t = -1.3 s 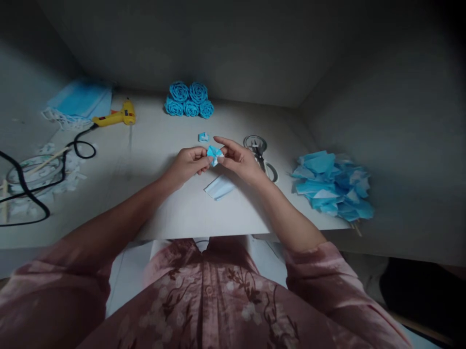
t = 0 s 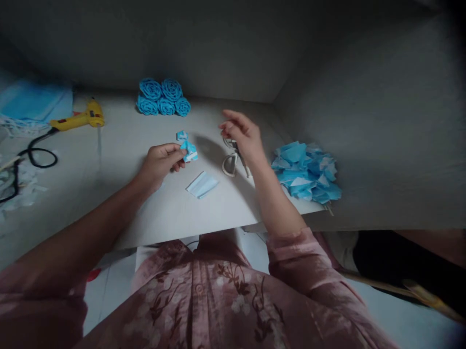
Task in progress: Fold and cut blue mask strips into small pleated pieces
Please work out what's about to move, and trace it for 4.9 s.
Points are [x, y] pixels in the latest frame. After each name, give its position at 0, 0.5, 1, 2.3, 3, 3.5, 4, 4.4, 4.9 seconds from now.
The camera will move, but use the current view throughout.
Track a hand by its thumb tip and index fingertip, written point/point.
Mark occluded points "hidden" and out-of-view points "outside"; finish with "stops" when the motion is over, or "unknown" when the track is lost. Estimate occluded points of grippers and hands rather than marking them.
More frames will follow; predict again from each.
small white tape piece: hidden hidden hidden [203, 139] [210, 142] [205, 147] [200, 150] [205, 147] [204, 149]
right hand: [222, 120]/[216, 115] [235, 144]/[234, 138] [240, 140]/[235, 141] [201, 135]/[198, 152] [209, 137]/[201, 154] [202, 143]/[195, 160] [201, 149]/[198, 151] [206, 144]/[202, 151] [204, 146]/[197, 160]

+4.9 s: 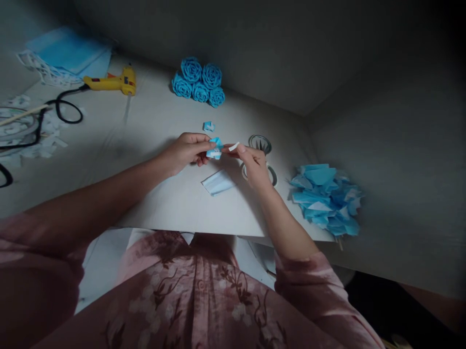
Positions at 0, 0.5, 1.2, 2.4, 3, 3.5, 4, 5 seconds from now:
small white tape piece: [234, 146] [232, 147] [227, 148] [227, 155] [231, 147] [223, 151] hidden hidden
left hand: [222, 146]/[213, 151] [220, 146]/[213, 152] [218, 154]/[213, 157] [222, 151]/[214, 153] [219, 156]/[214, 156] stops
right hand: [236, 144]/[221, 156] [233, 145]/[221, 157] [231, 149]/[224, 149] [233, 157]/[224, 140] [234, 148]/[226, 148] [226, 152]/[219, 150] [224, 155]/[216, 153] [217, 155]/[218, 134]

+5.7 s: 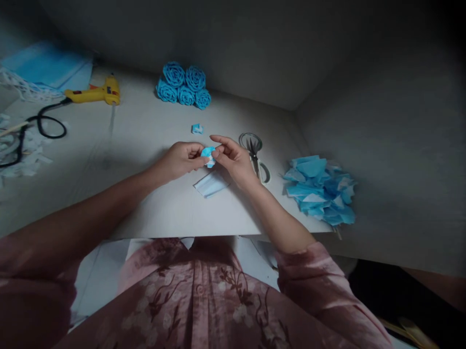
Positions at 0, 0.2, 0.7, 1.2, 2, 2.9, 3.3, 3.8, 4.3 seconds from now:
small folded blue mask piece: [209, 156] [215, 152] [211, 143] [208, 146] [208, 158] [214, 154] [204, 140] [173, 122] [180, 128]
left hand: [212, 163]/[203, 164] [211, 157]/[206, 158] [205, 151]/[199, 154] [207, 153]/[199, 155] [214, 158]/[204, 160] [211, 159]/[205, 159] [201, 146]/[195, 145] [167, 125]/[172, 120] [154, 106]/[159, 102]
right hand: [211, 153]/[208, 139] [218, 146]/[215, 133] [214, 148]/[214, 130] [217, 147]/[213, 133] [210, 153]/[209, 135] [213, 148]/[214, 133] [222, 139]/[220, 133] stops

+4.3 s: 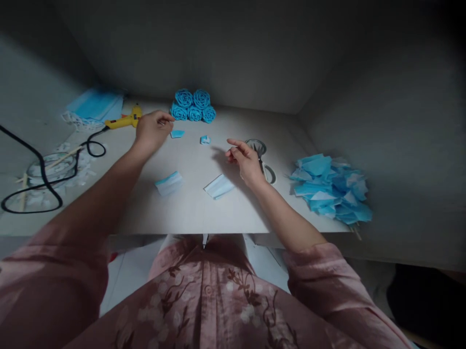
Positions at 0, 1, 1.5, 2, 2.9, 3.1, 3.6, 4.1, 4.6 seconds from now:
pale blue rectangular mask strip: [169, 183] [169, 183] [169, 183] [169, 183] [216, 162] [221, 155] [210, 179] stops
thin translucent white mask layer: hidden hidden hidden hidden hidden hidden [184, 172] [208, 166] [183, 154]
right hand: [228, 145]/[225, 142] [227, 144]/[222, 146] [232, 142]/[226, 142] [229, 143]/[224, 143] [213, 159]/[211, 145] [220, 151]/[219, 138] [215, 160]/[212, 144] [214, 159]/[216, 162] [226, 145]/[221, 146]

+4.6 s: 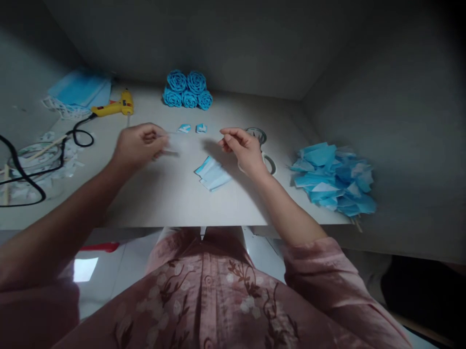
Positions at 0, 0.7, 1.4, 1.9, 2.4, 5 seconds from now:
left hand: [168, 141]/[168, 142] [134, 150]/[144, 134] [185, 123]/[188, 124] [190, 124]/[189, 124] [188, 117]/[191, 118] [189, 142]/[194, 123]
right hand: [222, 133]/[218, 134] [209, 162]/[203, 162] [212, 156]/[206, 148] [211, 157]/[205, 150] [210, 157]/[204, 151] [304, 104]/[297, 103]

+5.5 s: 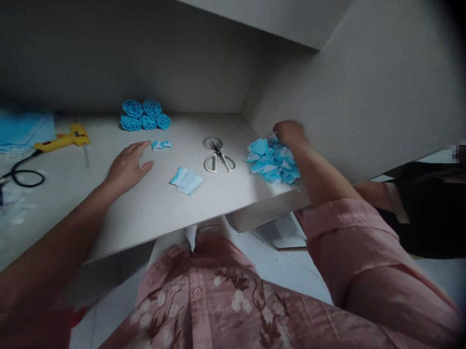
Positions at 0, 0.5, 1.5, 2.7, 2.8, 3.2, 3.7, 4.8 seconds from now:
blue and white square mask piece: hidden [171, 146] [165, 156] [170, 157] [169, 159] [166, 157] stops
left hand: [152, 159]/[149, 142] [163, 159]/[172, 159] [161, 157]/[156, 163] [162, 154]/[162, 162] [166, 157]/[164, 163] [160, 157]/[155, 162] [161, 159]/[157, 163] [155, 153]/[148, 158]
right hand: [265, 125]/[269, 132] [174, 142]/[168, 136] [167, 150]/[168, 146] [168, 151]/[178, 158] [167, 152]/[175, 159] [171, 147]/[175, 152] [162, 155]/[170, 156] [166, 152]/[170, 145]

